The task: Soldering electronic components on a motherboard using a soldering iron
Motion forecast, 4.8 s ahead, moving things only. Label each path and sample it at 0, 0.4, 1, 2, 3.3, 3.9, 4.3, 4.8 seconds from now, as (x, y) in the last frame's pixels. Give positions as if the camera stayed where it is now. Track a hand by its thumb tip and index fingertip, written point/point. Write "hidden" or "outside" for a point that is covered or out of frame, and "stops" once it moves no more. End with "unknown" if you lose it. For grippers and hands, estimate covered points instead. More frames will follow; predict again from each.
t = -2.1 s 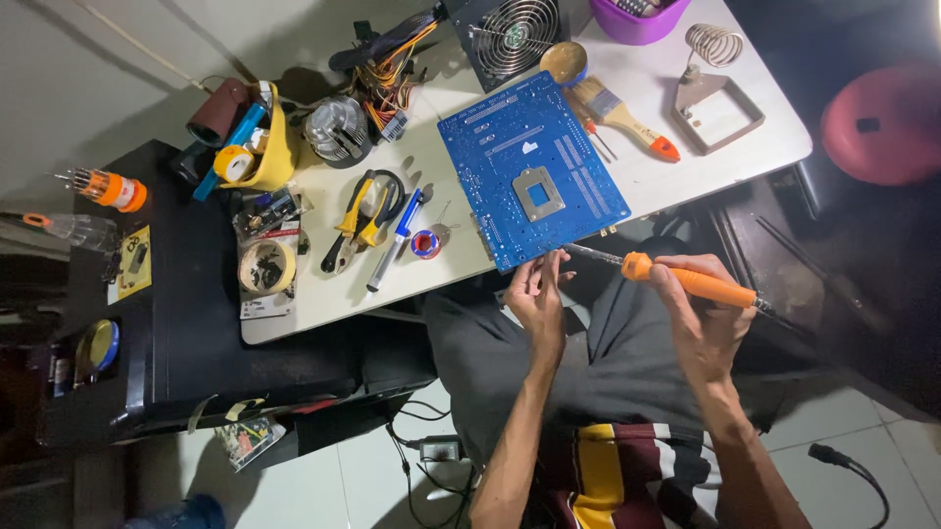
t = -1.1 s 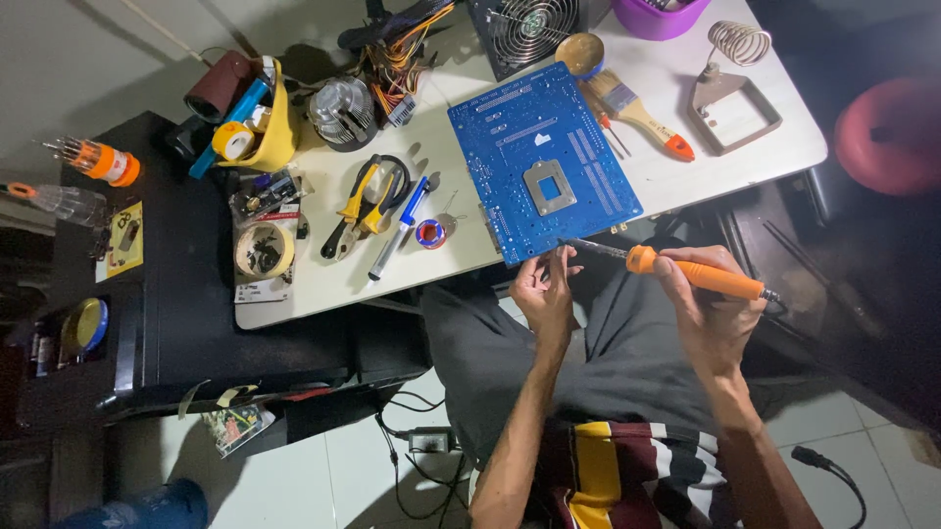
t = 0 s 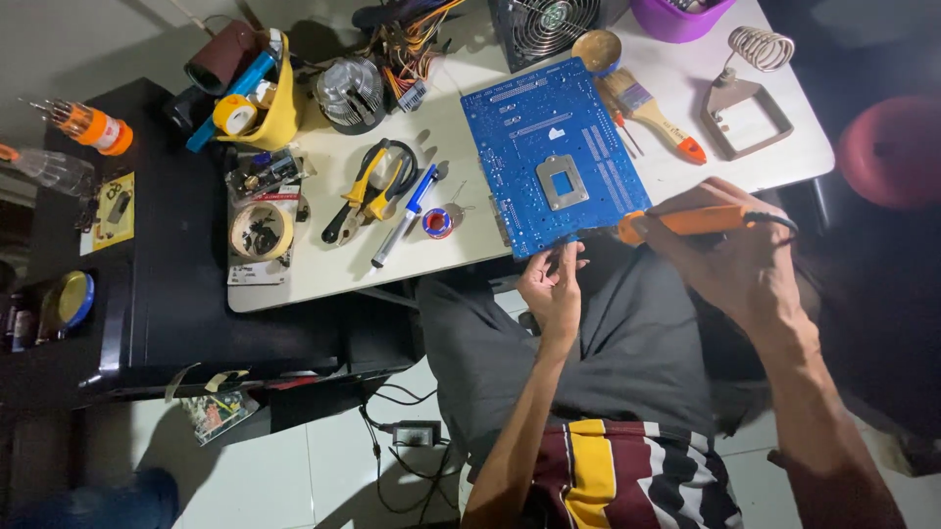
orange-handled soldering iron: (656, 226) (634, 203) (642, 194) (641, 191) (640, 191) (631, 198) (618, 207) (627, 195)
right hand: (639, 221)/(657, 227) (609, 208)/(621, 218) (626, 187)/(640, 199) (624, 187)/(642, 197) (624, 188)/(640, 195) (612, 199)/(629, 204) (596, 217)/(612, 209) (601, 200)/(609, 219)

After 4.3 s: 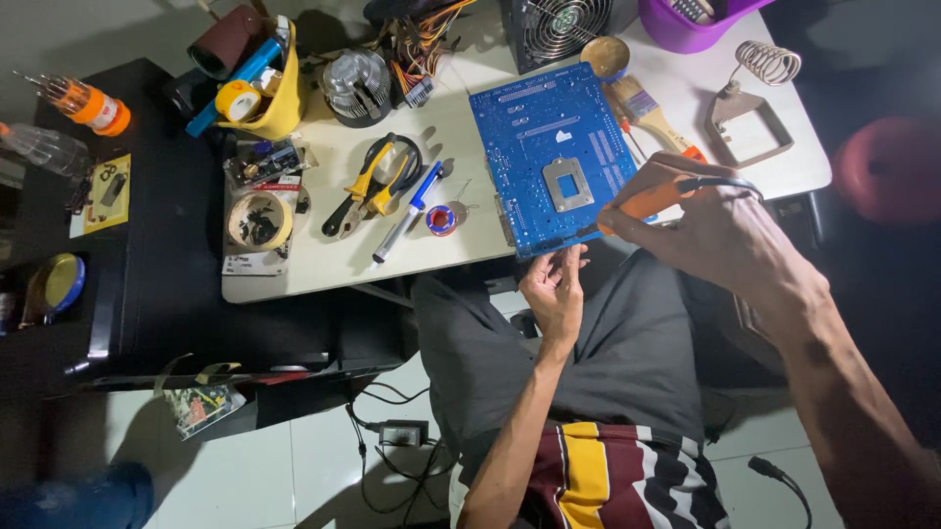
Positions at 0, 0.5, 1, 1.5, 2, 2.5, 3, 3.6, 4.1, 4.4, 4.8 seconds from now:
orange-handled soldering iron: (629, 209) (638, 197) (628, 202) (622, 204) (624, 201) (623, 204) (622, 206) (624, 203) (645, 208) (670, 215) (670, 213)
right hand: (608, 218)/(623, 211) (612, 201)/(618, 220) (602, 208)/(614, 228) (597, 212)/(606, 228) (597, 209)/(608, 224) (594, 209)/(606, 228) (602, 215)/(610, 224) (599, 211)/(611, 225) (629, 208)/(636, 212) (658, 205)/(675, 209) (657, 203)/(671, 211)

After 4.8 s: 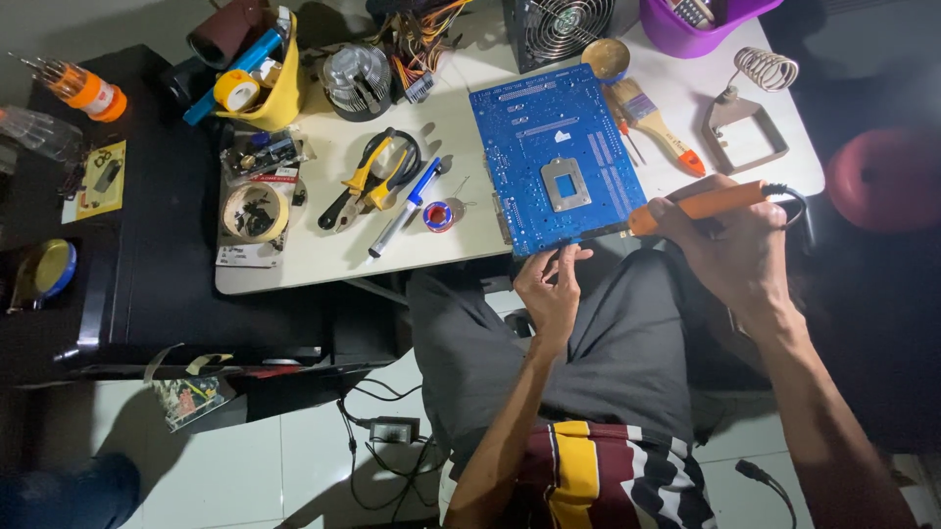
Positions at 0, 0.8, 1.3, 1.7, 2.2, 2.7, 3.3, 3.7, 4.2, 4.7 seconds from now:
orange-handled soldering iron: (668, 215) (661, 213) (660, 213) (668, 214) (699, 275) (692, 298) (677, 293) stops
right hand: (655, 205)/(669, 212) (651, 205)/(670, 207) (652, 203)/(665, 204) (660, 203)/(676, 208) (705, 266)/(704, 271) (696, 290)/(701, 296) (678, 285)/(686, 292) (669, 282)/(677, 288) stops

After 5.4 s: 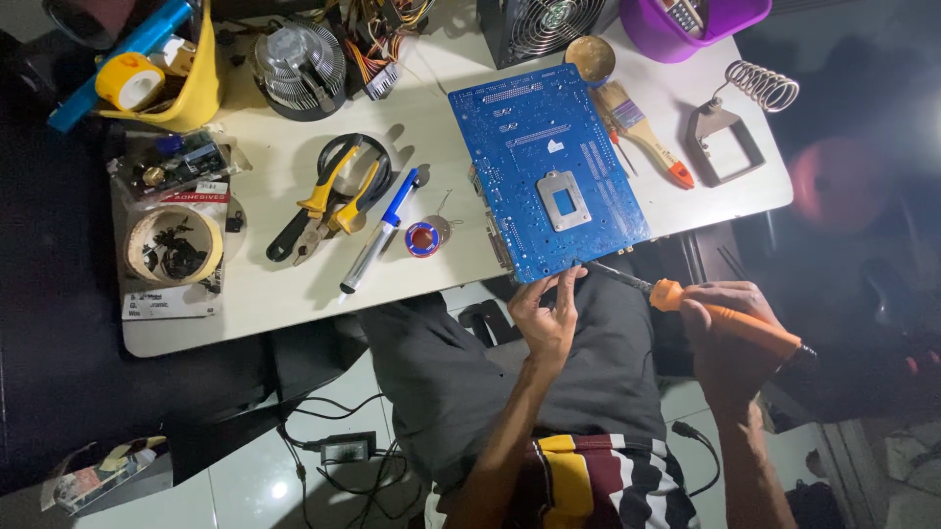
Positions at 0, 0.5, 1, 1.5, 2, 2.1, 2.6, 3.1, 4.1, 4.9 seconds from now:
orange-handled soldering iron: (690, 304) (693, 293) (692, 292) (694, 292) (699, 279) (697, 278) stops
right hand: (687, 301)/(692, 300) (691, 285)/(694, 291) (691, 285)/(694, 289) (696, 283)/(699, 288) (704, 269)/(702, 272) (703, 268)/(703, 272) (706, 262)/(701, 268) (702, 256)/(697, 258) (692, 263)/(695, 266) (698, 263)/(699, 262)

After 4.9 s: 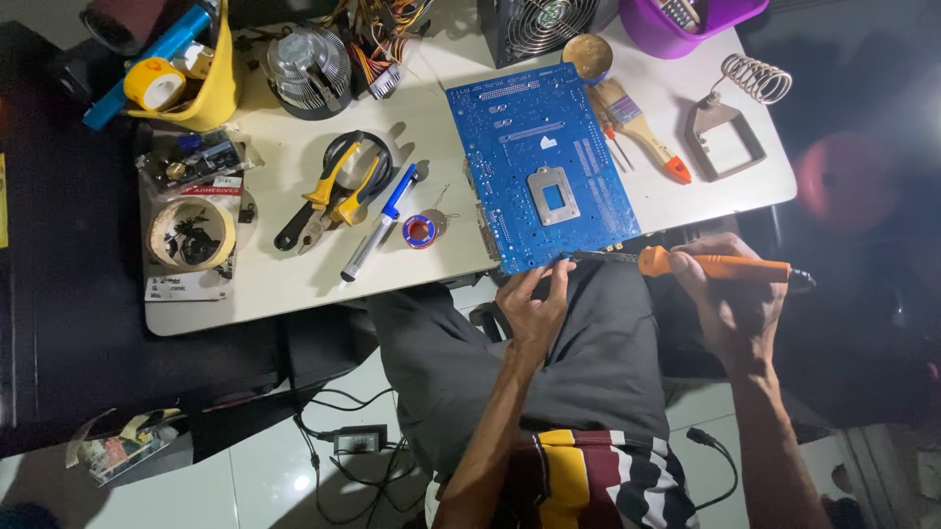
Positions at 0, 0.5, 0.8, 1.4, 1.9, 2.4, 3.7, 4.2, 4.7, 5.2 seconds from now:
orange-handled soldering iron: (678, 264) (679, 287) (675, 286) (674, 284) (673, 276) (673, 273) (679, 263) (680, 259) (680, 266) (683, 269)
right hand: (677, 256)/(680, 257) (685, 279)/(681, 283) (681, 278)/(678, 283) (679, 276)/(677, 280) (673, 267)/(676, 272) (672, 264)/(676, 265) (680, 258)/(681, 258) (685, 247)/(685, 255) (684, 258)/(682, 260) (692, 260)/(687, 264)

